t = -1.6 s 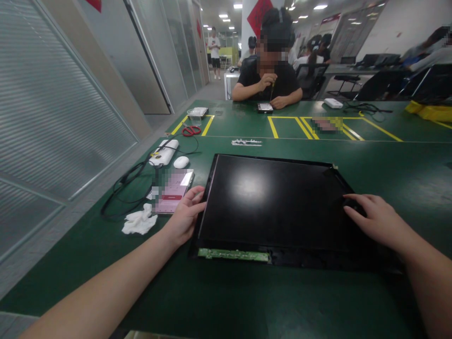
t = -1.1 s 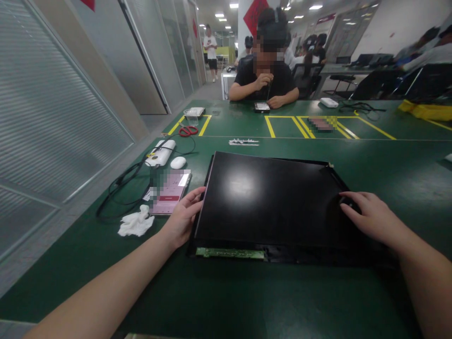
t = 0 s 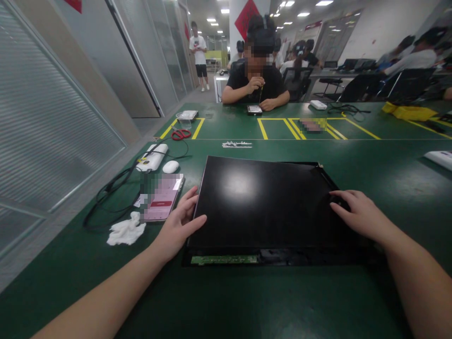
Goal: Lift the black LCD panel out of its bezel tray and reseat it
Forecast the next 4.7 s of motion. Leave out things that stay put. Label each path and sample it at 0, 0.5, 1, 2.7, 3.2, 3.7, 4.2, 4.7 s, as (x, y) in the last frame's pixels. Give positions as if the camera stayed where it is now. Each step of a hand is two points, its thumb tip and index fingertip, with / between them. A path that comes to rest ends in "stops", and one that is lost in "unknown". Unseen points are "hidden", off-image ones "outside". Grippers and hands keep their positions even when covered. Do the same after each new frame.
black LCD panel: (266, 198) (274, 190) (277, 185) hidden (397, 176) (391, 173) (386, 172) (384, 171)
left hand: (208, 215)/(208, 198) (206, 220)/(205, 192) (197, 211)/(197, 184) (212, 236)/(223, 232) (212, 237)/(223, 236) stops
right hand: (330, 202)/(329, 195) (340, 191)/(338, 194) (353, 189)/(348, 183) unknown

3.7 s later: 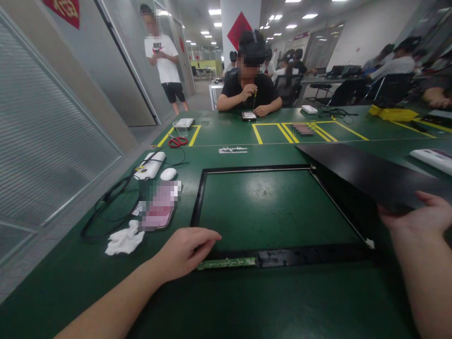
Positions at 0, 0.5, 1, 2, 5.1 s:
black LCD panel: (378, 172) (374, 171) (372, 170) (355, 167) (263, 238)
right hand: (412, 191)/(416, 191) (396, 193)/(400, 188) (387, 194)/(393, 190) (354, 193)/(358, 186) (363, 235)/(338, 203)

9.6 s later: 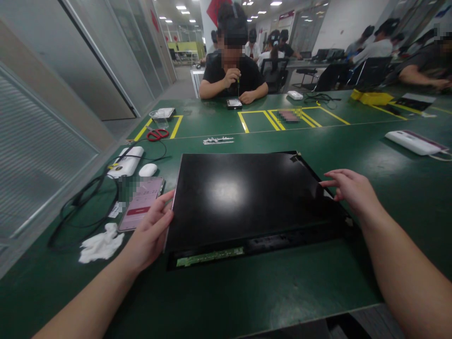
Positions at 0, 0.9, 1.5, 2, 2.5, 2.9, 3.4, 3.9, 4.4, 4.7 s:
right hand: (325, 174)/(324, 176) (324, 181)/(321, 180) (315, 184)/(312, 181) (313, 185)/(311, 181) stops

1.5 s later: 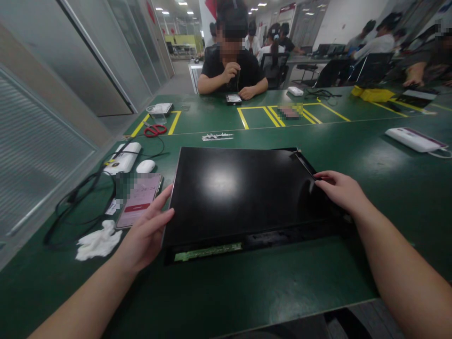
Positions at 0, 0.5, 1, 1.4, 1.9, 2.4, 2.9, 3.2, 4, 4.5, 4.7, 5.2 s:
left hand: (179, 207)/(178, 185) (175, 202)/(179, 186) (171, 202)/(177, 183) (172, 202)/(177, 185) (173, 202)/(178, 183) (172, 201)/(177, 184) (174, 201)/(175, 187) (176, 202)/(179, 188) stops

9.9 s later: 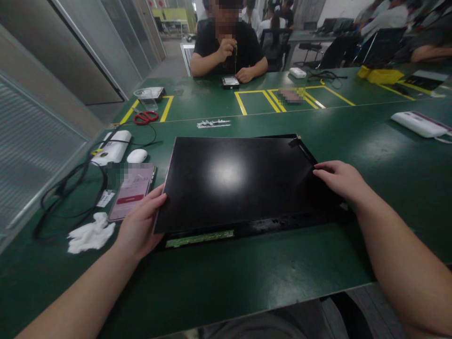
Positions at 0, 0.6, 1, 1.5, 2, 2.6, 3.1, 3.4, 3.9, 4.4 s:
left hand: (173, 198)/(175, 181) (171, 195)/(174, 179) (171, 197)/(176, 179) (177, 198)/(179, 180) (189, 211)/(183, 180) (191, 209)/(175, 179) (184, 201)/(177, 178) (181, 198)/(178, 180) (181, 197)/(178, 179) (179, 193)/(177, 178)

